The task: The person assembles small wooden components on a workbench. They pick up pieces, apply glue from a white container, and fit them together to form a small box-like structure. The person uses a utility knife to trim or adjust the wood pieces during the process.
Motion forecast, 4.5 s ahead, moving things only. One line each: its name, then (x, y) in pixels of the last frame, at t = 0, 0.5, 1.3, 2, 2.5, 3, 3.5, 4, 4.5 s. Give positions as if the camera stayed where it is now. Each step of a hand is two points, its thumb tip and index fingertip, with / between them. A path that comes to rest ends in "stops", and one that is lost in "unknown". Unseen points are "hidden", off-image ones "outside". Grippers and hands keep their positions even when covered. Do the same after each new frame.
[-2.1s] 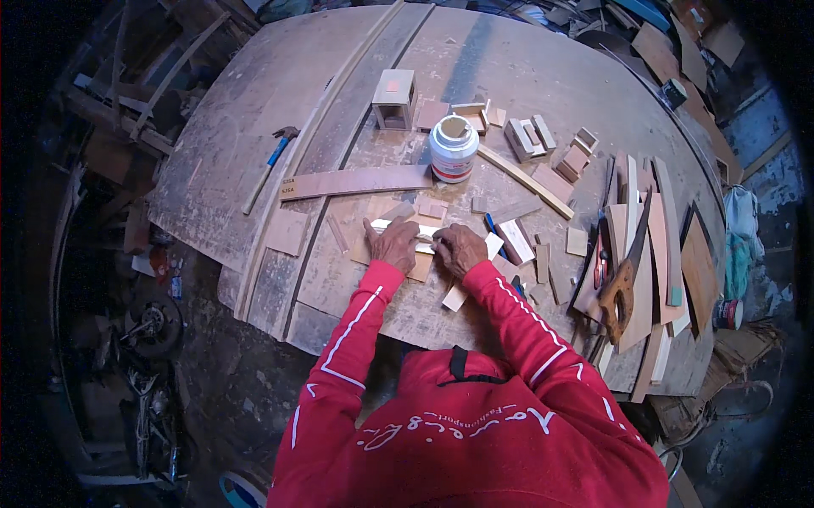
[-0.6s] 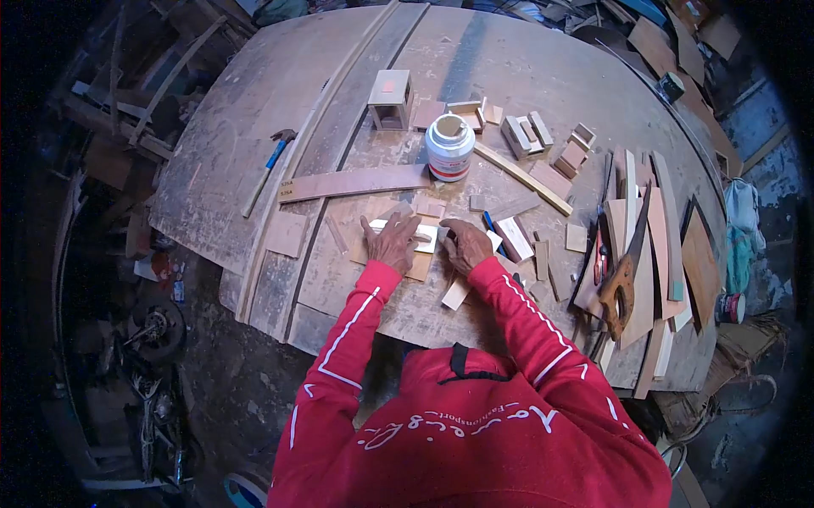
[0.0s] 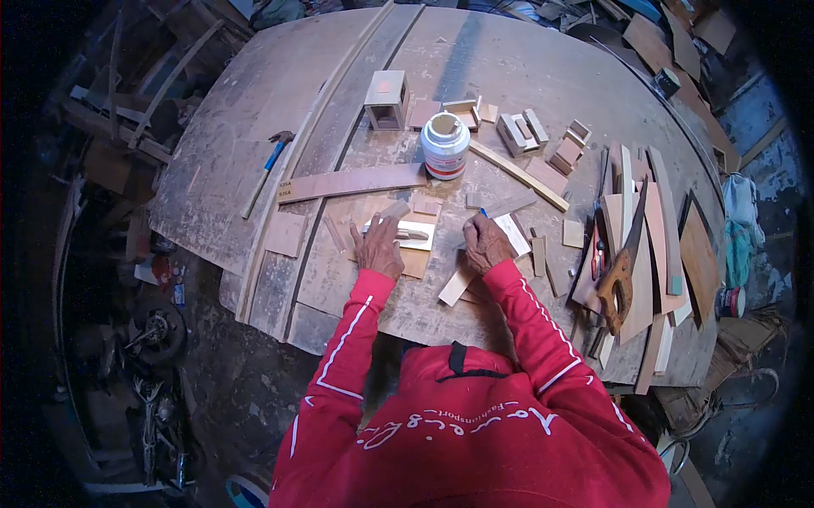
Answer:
pale flat wooden slat: (463, 276) (466, 266) (476, 259) (476, 259) (476, 259) (476, 259) (478, 255) (496, 252) (512, 255)
left hand: (394, 245)/(394, 218) (394, 247)/(391, 220) (398, 253)/(400, 225) (362, 237)/(353, 215) (363, 235)/(357, 214) (370, 233)/(361, 210) stops
right hand: (469, 228)/(471, 230) (498, 236)/(501, 238) (453, 244)/(452, 235) (446, 253)/(455, 222) (444, 253)/(452, 226) (448, 251)/(457, 222) (465, 265)/(478, 252) (489, 268)/(496, 251) (511, 266)/(512, 249)

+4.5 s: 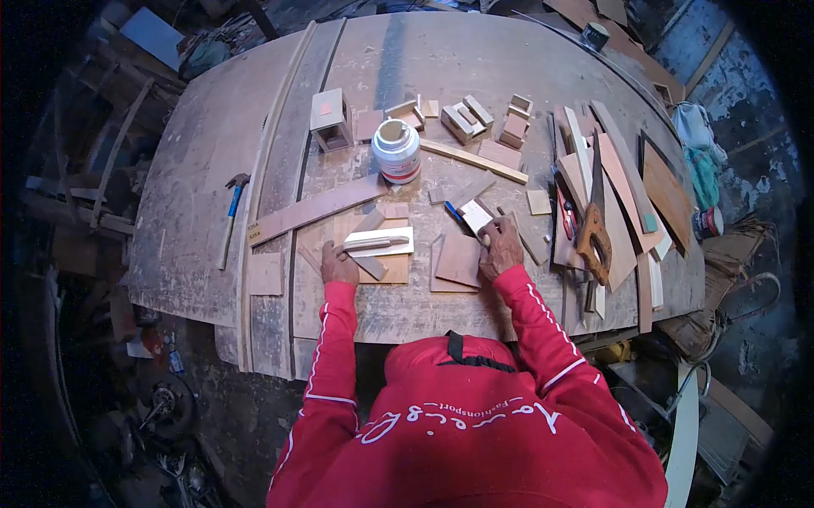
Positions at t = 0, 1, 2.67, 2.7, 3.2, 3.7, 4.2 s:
pale flat wooden slat: (487, 237) (507, 195) (515, 200) stops
small blue and black hacksaw: (460, 220) (460, 220) (460, 220) (460, 220) (495, 264) stops
short thin wooden strip: hidden hidden (504, 230) (497, 234) (481, 249) (464, 264) hidden
left hand: (348, 258)/(332, 238) (346, 255)/(342, 249) (474, 226)/(477, 212) (481, 232)/(484, 220) (446, 232)/(448, 257) (465, 270)/(460, 258) (472, 253)/(466, 236)
right hand: (489, 249)/(485, 232) (508, 207)/(502, 195) (507, 243)/(510, 237) (503, 244)/(505, 237) (497, 284)/(497, 280) (498, 282)/(500, 266) (501, 289)/(508, 270)

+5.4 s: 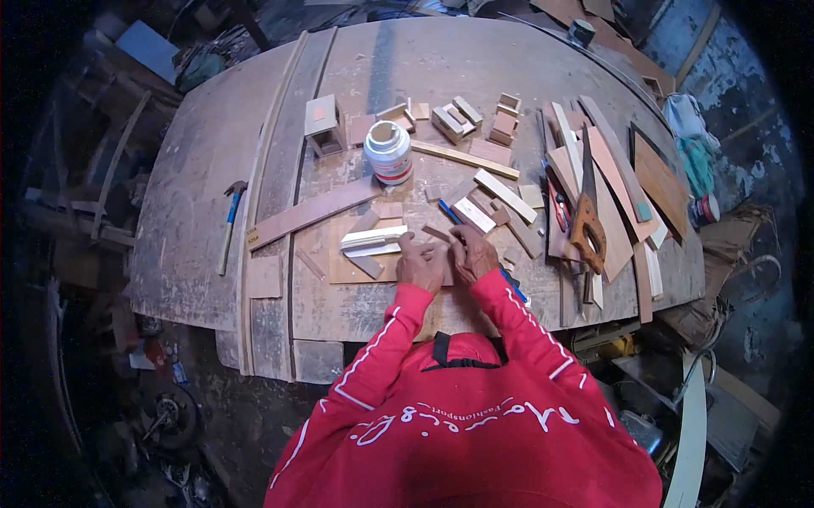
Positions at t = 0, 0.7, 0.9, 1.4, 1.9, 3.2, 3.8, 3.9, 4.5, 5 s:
small blue and black hacksaw: (495, 263) (495, 263) (495, 263) (495, 263) (495, 263) (495, 265) (503, 285) (509, 284) (495, 300) (493, 300)
short thin wooden strip: (438, 234) (403, 225) (405, 224) (404, 224) (422, 244) (460, 248) (468, 247) (470, 248) (460, 254) (457, 249)
left hand: (435, 244)/(413, 235) (368, 239)/(376, 219) (369, 240)/(376, 220) (368, 241)/(373, 220) (426, 240)/(422, 234) (465, 262)/(450, 238) (461, 256)/(460, 234) (467, 256)/(460, 231) (451, 264)/(455, 249) (454, 252)/(440, 231)
right hand: (453, 239)/(453, 231) (417, 217)/(410, 213) (419, 218)/(411, 214) (419, 218)/(411, 215) (442, 240)/(441, 235) (501, 275)/(503, 276) (506, 314)/(503, 308) (507, 314)/(505, 308) (501, 327)/(504, 298) (497, 331)/(497, 300)

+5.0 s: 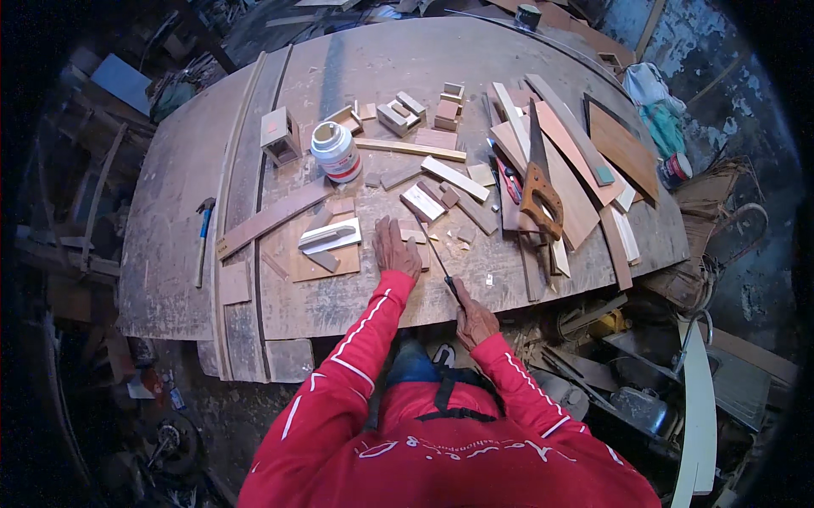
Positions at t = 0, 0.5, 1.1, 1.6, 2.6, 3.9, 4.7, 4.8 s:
right hand: (463, 313)/(457, 281) (461, 314)/(456, 279) (461, 313)/(456, 279) (459, 312)/(453, 280) (457, 302)/(450, 271) (453, 299)/(446, 269) (457, 302)/(448, 272) (460, 308)/(451, 275)

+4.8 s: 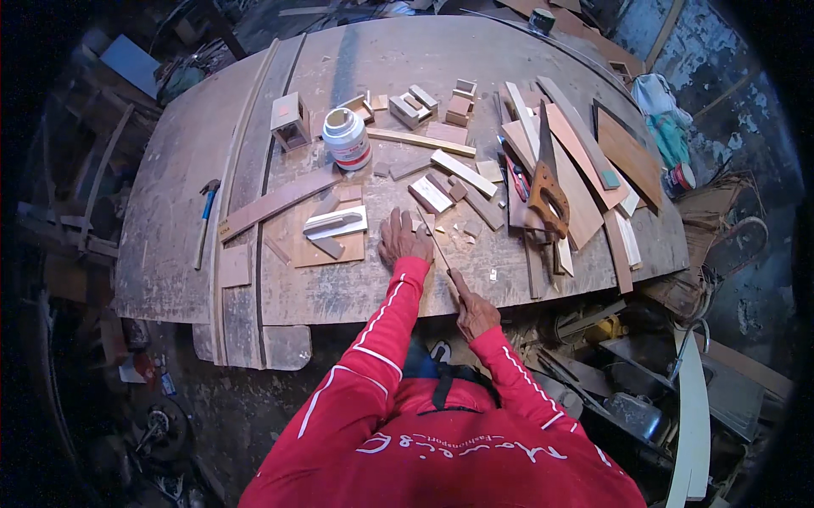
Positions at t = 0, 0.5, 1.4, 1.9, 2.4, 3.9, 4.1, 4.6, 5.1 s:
small blue and black hacksaw: (450, 271) (446, 255) (451, 270) (449, 262) (448, 261) (457, 259) (449, 262) (444, 251) (441, 251)
right hand: (464, 302)/(456, 267) (461, 289)/(454, 256) (466, 299)/(458, 267) (465, 294)/(457, 262) (464, 294)/(455, 263) (461, 281)/(467, 276) (459, 282)/(459, 257) (454, 287)/(451, 249) (454, 286)/(448, 247)

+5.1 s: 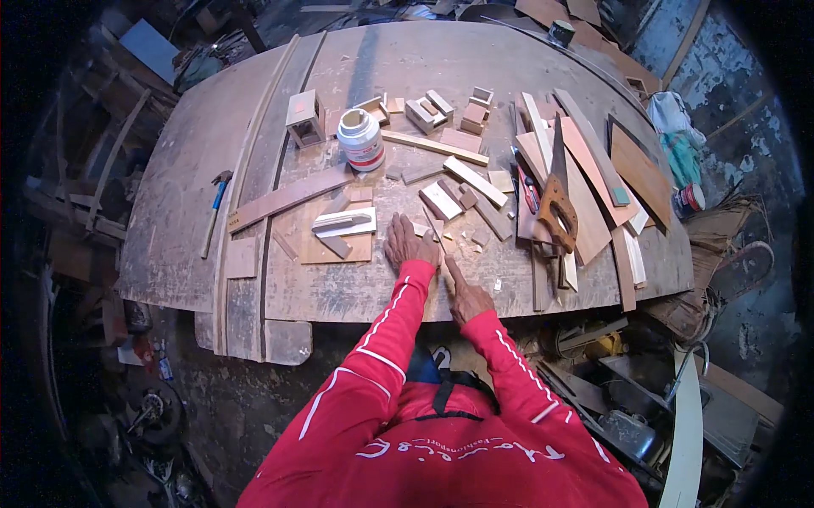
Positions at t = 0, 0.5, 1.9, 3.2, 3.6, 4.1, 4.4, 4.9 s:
small blue and black hacksaw: (448, 258) (445, 248) (452, 246) (454, 260) (454, 257) (450, 243) (453, 256) (448, 236)
right hand: (459, 294)/(455, 254) (456, 288)/(450, 250) (456, 288)/(458, 245) (459, 292)/(459, 255) (460, 288)/(461, 252) (457, 281)/(456, 242) (463, 293)/(459, 250) (457, 276)/(455, 238)

